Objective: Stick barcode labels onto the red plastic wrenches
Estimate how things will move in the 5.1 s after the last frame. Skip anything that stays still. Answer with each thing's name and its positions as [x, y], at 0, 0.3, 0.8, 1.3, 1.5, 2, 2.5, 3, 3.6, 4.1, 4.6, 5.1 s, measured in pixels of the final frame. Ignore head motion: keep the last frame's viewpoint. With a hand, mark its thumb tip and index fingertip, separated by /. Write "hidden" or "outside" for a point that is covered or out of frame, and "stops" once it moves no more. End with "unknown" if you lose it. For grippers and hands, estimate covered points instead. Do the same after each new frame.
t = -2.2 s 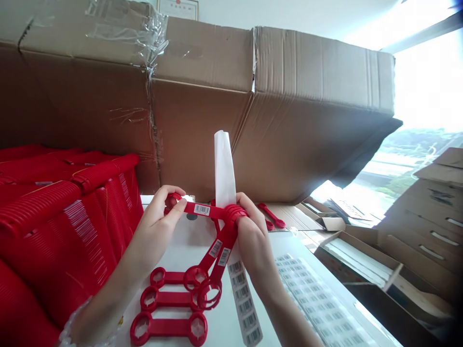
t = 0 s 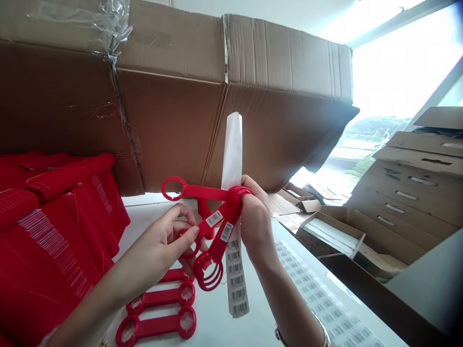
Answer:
bunch of red plastic wrenches: [216, 218] [216, 217] [212, 217] [213, 217] [213, 216] [211, 213] [210, 201] [216, 200] [210, 203] [203, 215] [200, 223] [199, 224]
white strip of barcode labels: [233, 216] [234, 212] [231, 203] [232, 198] [232, 199] [232, 202] [228, 197] [234, 196] [229, 206] [224, 213] [219, 228] [217, 229]
small barcode label: hidden hidden hidden hidden hidden hidden hidden hidden [229, 239] [193, 208] [191, 211] [191, 212]
small barcode label: hidden hidden hidden hidden hidden hidden hidden hidden [230, 248] [180, 263] [177, 261] [179, 259]
left hand: [202, 218]/[196, 227] [220, 243]/[215, 236] [202, 246]/[212, 231] [205, 239]/[203, 217] [201, 236]/[204, 219] [202, 233]/[208, 237] [192, 213]/[186, 201] [222, 243]/[222, 233] [224, 245]/[227, 255] [192, 205]/[182, 213] [186, 206]/[182, 212] [188, 205]/[185, 213]
right hand: [237, 198]/[240, 199] [238, 199]/[241, 196] [237, 197]/[240, 195] [241, 198]/[245, 197] [241, 198]/[245, 196] [239, 197]/[244, 199] [239, 200]/[245, 201] [244, 197]/[248, 196] [238, 199]/[238, 197] [235, 205]/[227, 199] [227, 209]/[217, 198] [226, 210]/[217, 200]

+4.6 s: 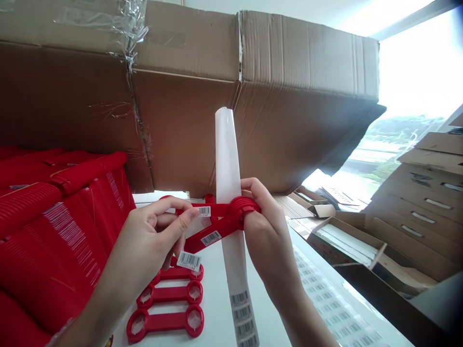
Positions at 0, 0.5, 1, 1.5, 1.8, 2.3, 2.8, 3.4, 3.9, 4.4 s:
bunch of red plastic wrenches: [213, 224] [212, 224] [209, 224] [207, 222] [205, 225] [206, 227] [212, 228] [208, 240] stops
white strip of barcode labels: [231, 229] [230, 230] [227, 231] [225, 232] [228, 231] [226, 226] [229, 220] [225, 228] [225, 229] [223, 231]
small barcode label: [203, 211] [204, 212] [202, 211] [198, 213] [201, 212] [202, 214] [209, 226] [204, 238] [204, 238] [200, 241]
small barcode label: [190, 260] [191, 258] [189, 244] [149, 162] [185, 186] [186, 192] [187, 199] [196, 218] stops
left hand: [199, 206]/[193, 212] [201, 205]/[196, 213] [198, 201]/[177, 211] [204, 213]/[150, 186] [191, 203]/[160, 187] unknown
right hand: [241, 210]/[231, 199] [239, 211]/[230, 201] [238, 214]/[228, 204] [236, 214]/[227, 203] [237, 212]/[226, 200] [234, 206]/[228, 200] [238, 206]/[235, 201] [235, 212]/[225, 204] [234, 212]/[223, 205] [232, 215]/[223, 207]

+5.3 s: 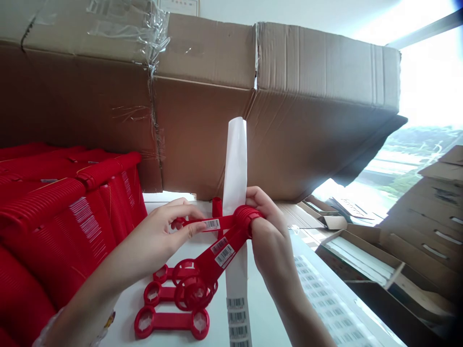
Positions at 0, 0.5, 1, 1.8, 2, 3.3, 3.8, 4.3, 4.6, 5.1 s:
bunch of red plastic wrenches: [217, 249] [226, 238] [223, 222] [235, 207] [233, 216] [226, 228] [228, 222] [225, 218] [219, 225] [223, 232]
white strip of barcode labels: [236, 234] [241, 215] [251, 193] [304, 195] [313, 225] [310, 231] [307, 220] [303, 209] [296, 216] [294, 225]
small barcode label: [211, 225] [223, 229] [219, 216] [237, 198] hidden hidden hidden hidden hidden hidden
left hand: [212, 218]/[210, 229] [231, 266]/[223, 249] [210, 236]/[208, 226] [211, 209]/[207, 200] [206, 195]/[209, 200] [189, 184]/[191, 210] [185, 183]/[197, 192] [194, 186]/[181, 180] [185, 184]/[182, 200] [183, 186]/[169, 188]
right hand: [241, 218]/[239, 208] [251, 215]/[245, 200] [254, 212]/[255, 203] [270, 212]/[270, 199] [268, 206]/[263, 220] [261, 213]/[271, 221] [264, 212]/[267, 214] [258, 212]/[259, 207] [249, 215]/[248, 212] [247, 218]/[244, 227]

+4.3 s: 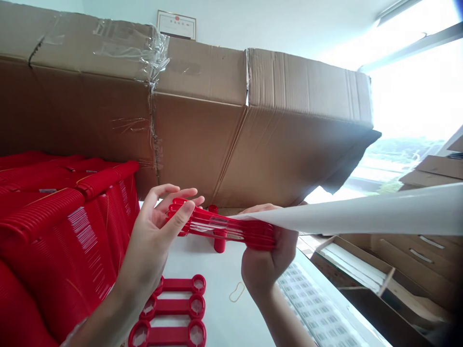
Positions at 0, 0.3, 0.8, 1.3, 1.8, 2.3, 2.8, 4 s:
bunch of red plastic wrenches: [221, 227] [216, 233] [219, 239] [239, 251] [227, 238] [215, 237] [205, 226] hidden
white strip of barcode labels: [289, 218] [284, 224] [283, 232] [308, 255] [255, 205] [225, 221] [220, 244] [337, 203]
left hand: [192, 196]/[180, 189] [184, 194]/[181, 210] [181, 196]/[168, 198] [222, 254]/[224, 236] [215, 246]/[220, 247] [212, 235]/[209, 255] [209, 223]/[202, 242] unknown
right hand: [251, 220]/[251, 215] [242, 223]/[242, 221] [241, 226]/[238, 235] [304, 244]/[280, 248] [249, 226]/[243, 232] [238, 229]/[228, 225] [217, 224]/[222, 221] [326, 210]/[323, 197]

